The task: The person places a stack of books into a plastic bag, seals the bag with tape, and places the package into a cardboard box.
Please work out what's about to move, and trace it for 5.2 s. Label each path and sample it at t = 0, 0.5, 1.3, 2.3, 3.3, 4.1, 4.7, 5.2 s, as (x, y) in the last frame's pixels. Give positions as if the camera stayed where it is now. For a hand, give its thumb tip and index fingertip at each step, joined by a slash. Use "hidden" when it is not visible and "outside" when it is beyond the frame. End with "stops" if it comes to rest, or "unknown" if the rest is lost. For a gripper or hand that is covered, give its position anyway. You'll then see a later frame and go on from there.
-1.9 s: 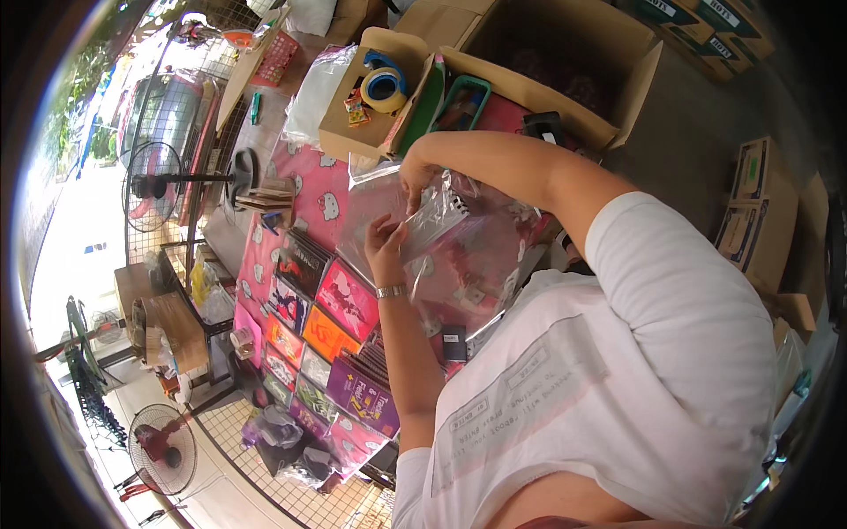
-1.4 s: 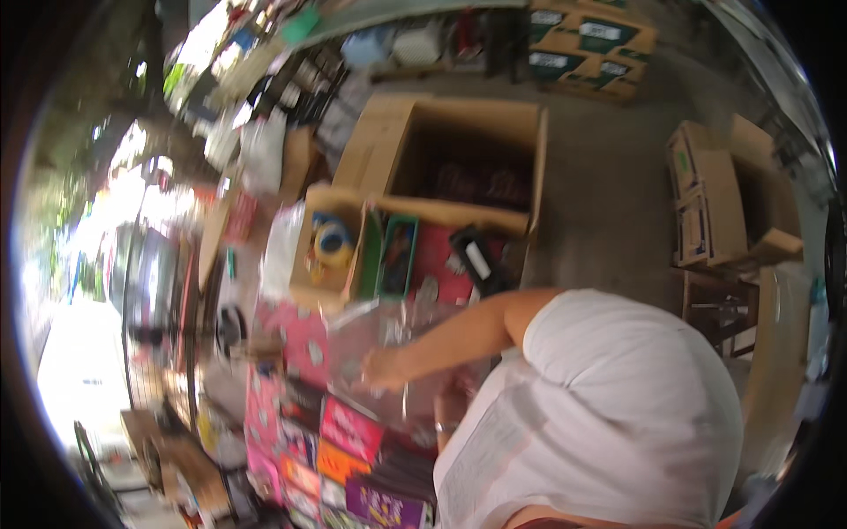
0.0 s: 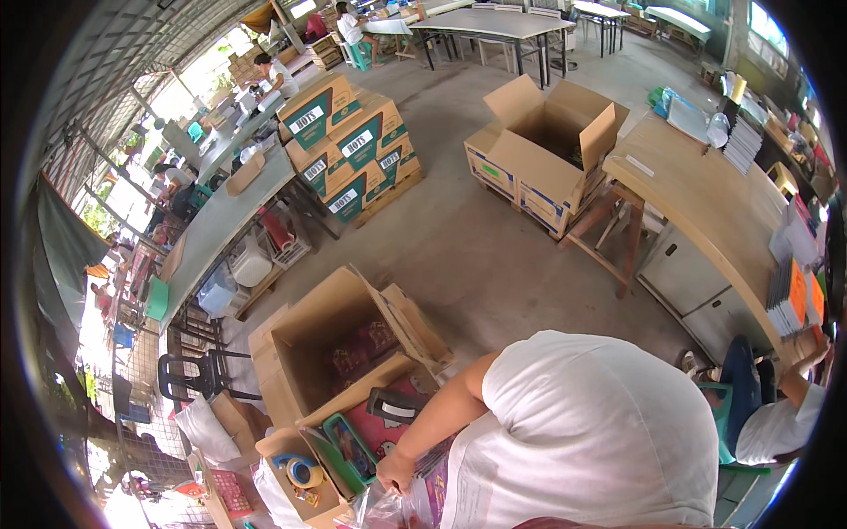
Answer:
plastic-wrapped stack of spiral notebooks: (421, 495) (430, 490) (433, 489) (423, 489) (289, 383) hidden hidden hidden
left hand: (418, 485)/(410, 483) (423, 488)/(415, 486) (413, 516)/(405, 515) (412, 510)/(397, 513) (374, 496)/(339, 506) outside outside outside
right hand: (411, 493)/(403, 494) (425, 487)/(417, 486) (416, 416)/(421, 411) (390, 511)/(392, 493) (308, 377)/(282, 360) outside outside outside

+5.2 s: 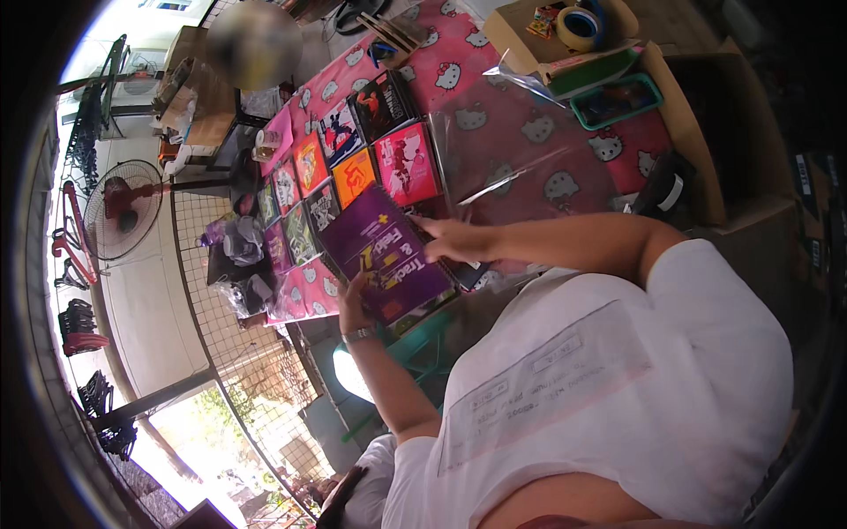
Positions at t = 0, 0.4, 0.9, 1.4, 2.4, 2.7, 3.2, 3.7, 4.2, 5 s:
stack of spiral notebooks with purple and navy covers: (386, 257) (481, 228) (515, 211) (513, 222) (504, 220) (517, 159) stops
clear plastic bag: (516, 156) (516, 156) (516, 156) (516, 156) (516, 156) (516, 156) (516, 156) (517, 192) (513, 206) (517, 202)
small black device with white label: (471, 271) (471, 271) (471, 271) (471, 271) (471, 271) (471, 271) (471, 271) (471, 271) (471, 271) (460, 285)
left hand: (358, 274)/(361, 266) (406, 231)/(443, 203) (512, 234)/(495, 210) (510, 227)/(500, 204) (505, 223)/(495, 206) (470, 176)/(471, 152) (476, 158)/(473, 155) (477, 234)/(457, 215) (479, 273)/(452, 258) (487, 282)/(488, 256)
right hand: (428, 257)/(405, 228) (521, 215)/(501, 185) (544, 219)/(540, 177) (549, 238)/(524, 184) (534, 226)/(525, 183) (542, 163)/(564, 142) (531, 154)/(546, 160) (539, 266)/(537, 257) (524, 264)/(523, 262) (551, 249)/(551, 245)

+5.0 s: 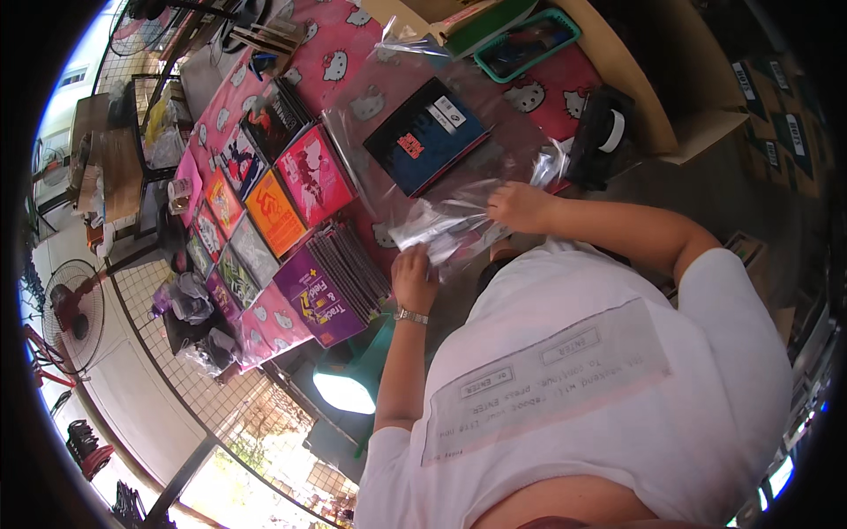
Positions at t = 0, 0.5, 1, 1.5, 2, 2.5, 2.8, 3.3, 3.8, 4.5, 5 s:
clear plastic bag: (443, 179) (442, 169) (436, 172) (441, 145) (394, 116) (346, 121) (349, 114) (329, 109) (422, 103) (465, 112) (461, 125)
small black device with white label: (403, 280) (403, 292) (430, 251) (417, 262) stops
left hand: (434, 270)/(427, 243) (419, 286)/(393, 277) (444, 253)/(411, 236) (391, 222)/(388, 210) (471, 196)/(447, 164) (477, 187)/(455, 151) (472, 183)/(450, 151) (403, 134)/(381, 117) (405, 188)/(393, 178) (414, 151)/(409, 144) (440, 152)/(403, 136)
right hand: (492, 221)/(491, 216) (469, 231)/(462, 221) (453, 205)/(451, 199) (513, 141)/(513, 134) (454, 88)/(453, 79) (377, 120)/(383, 115) (372, 84)/(369, 81) (413, 130)/(402, 122) (425, 144)/(419, 138) (422, 199)/(421, 164) (593, 177)/(591, 178)

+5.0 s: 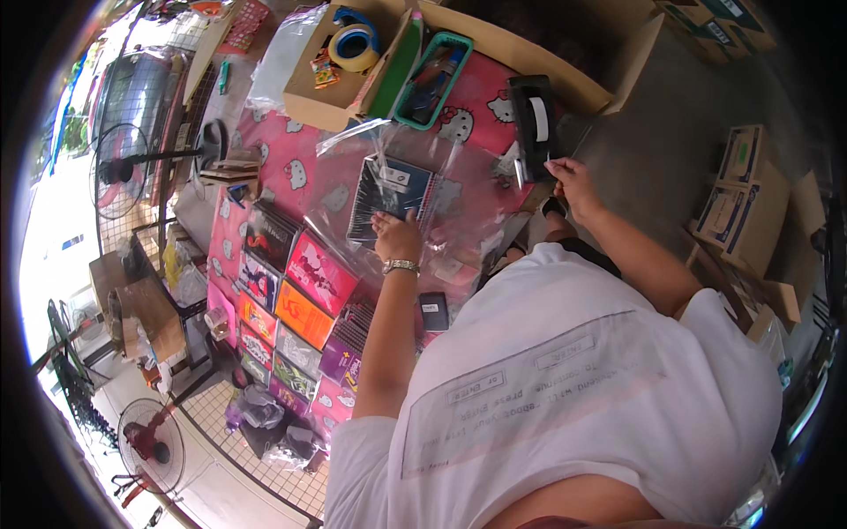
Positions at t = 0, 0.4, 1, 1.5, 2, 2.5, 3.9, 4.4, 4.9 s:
stack of spiral notebooks with purple and navy covers: (392, 202) (390, 204) (388, 213) (384, 222) (370, 165) (398, 197) (404, 207) stops
clear plastic bag: (392, 198) (387, 200) (383, 215) (379, 214) (371, 164) (394, 188) (394, 200) stops
left hand: (411, 212)/(376, 212) (425, 229)/(384, 215) (426, 229)/(395, 220) (337, 229)/(330, 223) (286, 203)/(327, 167) (349, 242)/(357, 203) (329, 249)/(317, 227) (380, 209)/(372, 196) (390, 227)/(378, 212)
right hand: (549, 168)/(549, 169) (477, 214)/(482, 217) (408, 212)/(402, 199) (412, 259)/(359, 249) (402, 185)/(403, 145) (438, 172)/(414, 149) (406, 187)/(395, 180) (420, 184)/(404, 178) (413, 204)/(418, 194)

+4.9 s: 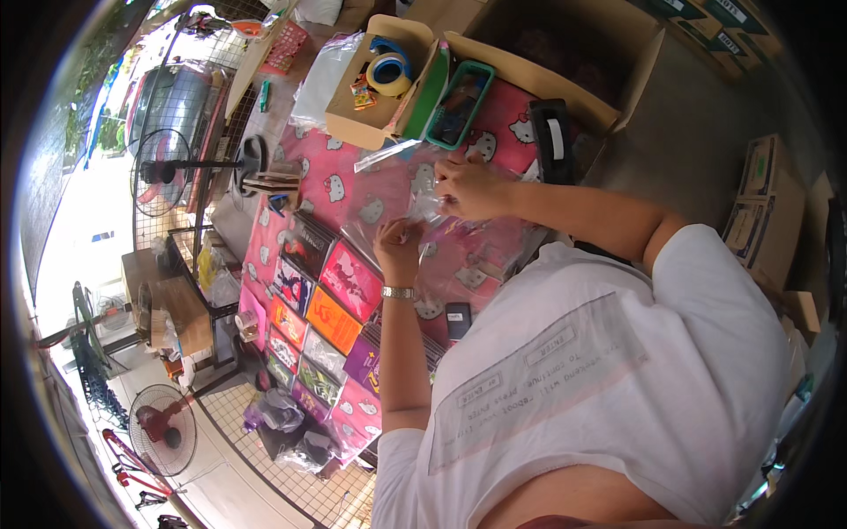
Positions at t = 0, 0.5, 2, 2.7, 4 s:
stack of spiral notebooks with purple and navy covers: (437, 218) (452, 203) (443, 196) (443, 215) (445, 208)
clear plastic bag: (429, 209) (445, 194) (434, 191) (438, 211) (438, 202)
black tape dispenser: (552, 140) (551, 142) (518, 102) stops
left hand: (421, 233)/(411, 219) (420, 219)/(404, 204) (400, 221)/(379, 220) (434, 231)/(420, 206) (432, 229)/(415, 214)
right hand: (441, 212)/(446, 204) (542, 189)/(572, 148) (432, 184)/(435, 171) (456, 220)/(407, 185) (412, 165)/(414, 157)

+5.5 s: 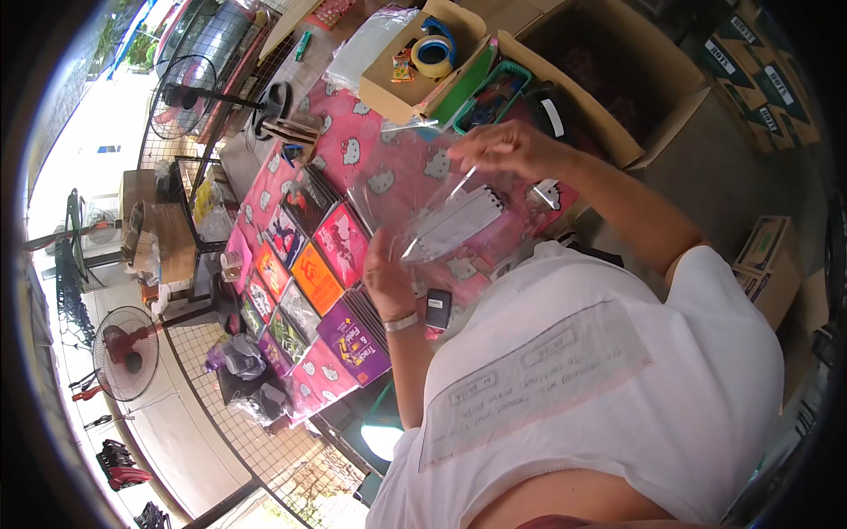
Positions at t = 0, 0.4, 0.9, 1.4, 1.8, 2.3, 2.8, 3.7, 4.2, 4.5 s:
stack of spiral notebooks with purple and navy covers: (458, 222) (462, 226) (465, 230) (456, 225) (465, 211) (468, 209) (454, 224) (603, 27) hidden hidden
clear plastic bag: (447, 212) (456, 221) (458, 224) (448, 218) (461, 205) (464, 205) (451, 222) (603, 27) hidden hidden
left hand: (394, 251)/(393, 231) (430, 236)/(437, 208) (452, 244)/(442, 226) (447, 235)/(437, 234) (449, 229)/(426, 217) (435, 210)/(437, 208) (427, 231)/(413, 215) (446, 200)/(424, 164) (296, 356)/(289, 363) (323, 346)/(342, 346)
right hand: (478, 164)/(458, 161) (477, 209)/(447, 204) (479, 219)/(472, 213) (464, 215)/(470, 209) (578, 149)/(586, 148) (547, 187)/(550, 193) (454, 217)/(464, 202) (612, 52)/(618, 19) (546, 32)/(536, 25) (406, 285)/(393, 265)

